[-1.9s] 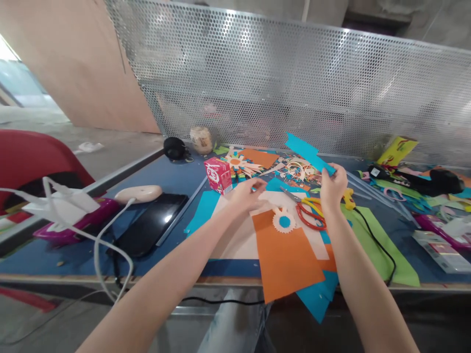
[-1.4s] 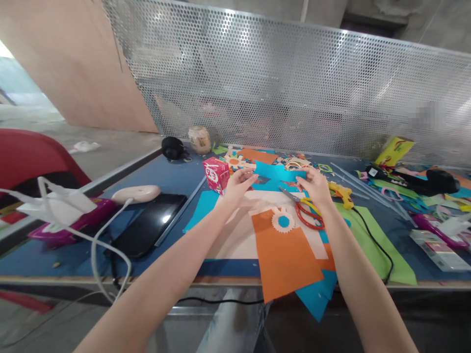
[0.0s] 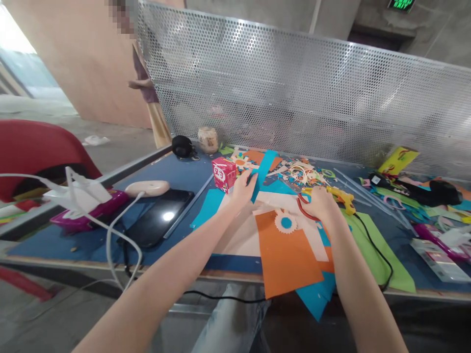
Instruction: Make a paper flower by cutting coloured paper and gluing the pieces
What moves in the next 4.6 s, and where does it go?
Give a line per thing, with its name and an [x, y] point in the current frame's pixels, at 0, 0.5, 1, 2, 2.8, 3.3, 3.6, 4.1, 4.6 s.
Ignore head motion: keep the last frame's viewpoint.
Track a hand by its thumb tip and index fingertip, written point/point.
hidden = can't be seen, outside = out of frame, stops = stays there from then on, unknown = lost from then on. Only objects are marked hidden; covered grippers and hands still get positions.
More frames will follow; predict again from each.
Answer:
long blue paper strip: [263, 174] [260, 168] [266, 173] [247, 165] [255, 168] stops
red and yellow scissors: [303, 202] [297, 196] [296, 194] [299, 189] [287, 194] stops
left hand: [257, 174]/[257, 179] [253, 172]/[255, 176] [259, 176]/[260, 179] [255, 169]/[247, 172] [262, 173]/[260, 174] stops
right hand: [302, 201]/[310, 194] [289, 193]/[298, 187] [287, 196]/[296, 196] [290, 183]/[294, 188] [280, 193]/[284, 195] stops

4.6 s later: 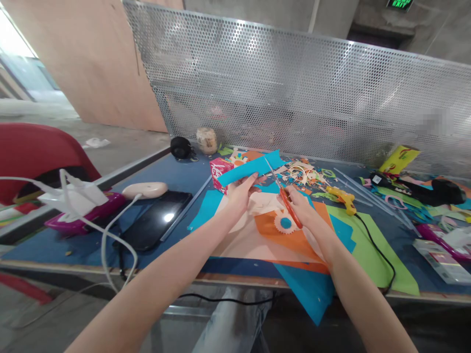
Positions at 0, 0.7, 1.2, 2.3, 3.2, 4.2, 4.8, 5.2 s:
long blue paper strip: [251, 169] [250, 169] [250, 168] [252, 169] [250, 170] [250, 174] [271, 201] [267, 201]
red and yellow scissors: [283, 195] [283, 195] [282, 195] [284, 194] [284, 193] [285, 193] [299, 203] [303, 207]
left hand: [259, 174]/[256, 173] [259, 174]/[256, 176] [259, 174]/[256, 174] [260, 174]/[257, 173] [260, 173]/[257, 173] [263, 176]/[261, 178] [270, 198]/[260, 200] [230, 195]/[223, 197]
right hand: [277, 196]/[282, 197] [276, 196]/[281, 197] [276, 196]/[280, 198] [277, 195]/[283, 198] [277, 194]/[288, 200] [280, 193]/[289, 199] [294, 196]/[302, 200] [302, 200]/[310, 196]

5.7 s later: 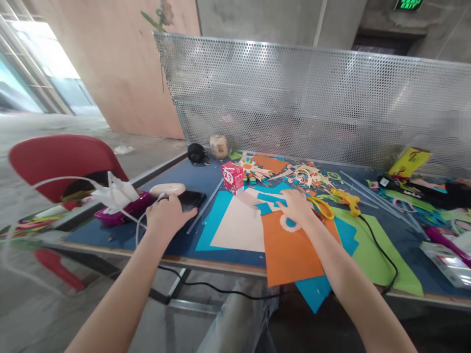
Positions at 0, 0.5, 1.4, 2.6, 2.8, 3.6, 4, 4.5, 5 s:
small blue paper piece: [264, 209] [264, 209] [282, 187] [276, 191] [277, 194] [282, 188] stops
left hand: [196, 207]/[173, 198] [207, 205]/[191, 188] [277, 190]/[280, 186] [275, 195]/[277, 189] [276, 196]/[279, 190] [282, 198]/[283, 185] [280, 199]/[282, 184] [279, 199]/[282, 186] [276, 200]/[282, 189]
right hand: [279, 202]/[281, 195] [277, 203]/[273, 199] [284, 190]/[286, 195] [276, 195]/[277, 194] [277, 196]/[280, 197] [282, 194]/[287, 188] [282, 194]/[285, 189] [284, 193]/[287, 191] [286, 192]/[289, 191]

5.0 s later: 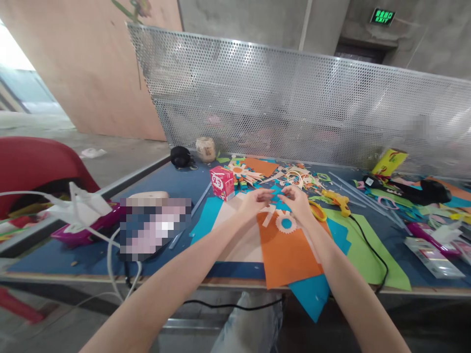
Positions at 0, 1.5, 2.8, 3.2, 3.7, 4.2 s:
small blue paper piece: [276, 194] [275, 192] [272, 198] [273, 194] [269, 199] [266, 195]
right hand: [279, 196]/[283, 194] [278, 197]/[280, 194] [278, 201]/[276, 200] [278, 200]/[276, 200] [285, 193]/[285, 193] [292, 195]/[292, 193]

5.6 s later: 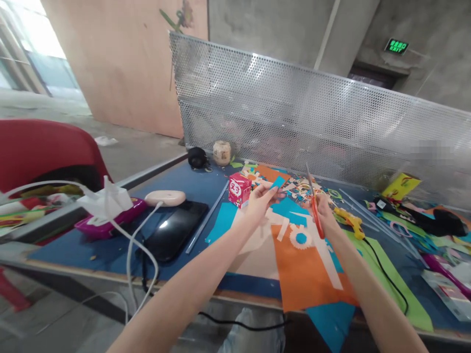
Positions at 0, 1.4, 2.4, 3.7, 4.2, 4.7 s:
red and yellow scissors: [315, 203] [303, 216] [302, 218] [303, 220] [302, 218] [307, 214]
small blue paper piece: [277, 183] [280, 188] [283, 193] [282, 193] [278, 192] [280, 202]
left hand: [280, 187]/[274, 189] [282, 192]/[278, 191] [287, 196]/[280, 198] [286, 195]/[279, 199] [283, 193]/[277, 196] [283, 206]/[279, 206]
right hand: [302, 202]/[310, 201] [297, 226]/[302, 223] [294, 228]/[301, 225] [294, 227]/[302, 227] [293, 224]/[303, 226] [300, 213]/[310, 219]

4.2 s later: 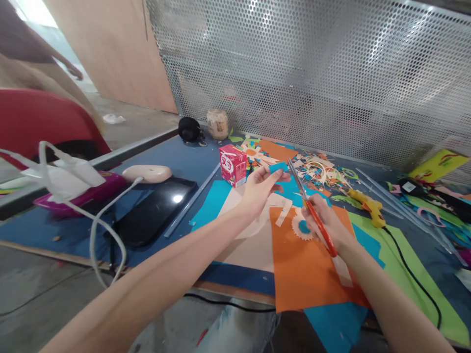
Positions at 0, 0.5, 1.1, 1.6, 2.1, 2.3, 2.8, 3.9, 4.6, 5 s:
red and yellow scissors: [309, 204] [316, 198] [319, 207] [317, 209] [318, 204] [323, 202] [340, 190] [316, 200] [314, 206] [311, 208]
small blue paper piece: [278, 169] [281, 182] hidden hidden hidden hidden hidden hidden [280, 160] [286, 167]
left hand: [284, 170]/[278, 175] [285, 187]/[280, 186] [273, 201]/[288, 186] [268, 203]/[297, 196] unknown
right hand: [297, 210]/[309, 212] [306, 197]/[319, 204] [317, 201]/[327, 203] [313, 205]/[324, 204] [316, 200]/[327, 199] [321, 196]/[332, 196] [341, 186]/[349, 186] [311, 195]/[319, 192] [305, 206]/[310, 203] [300, 212]/[306, 207]

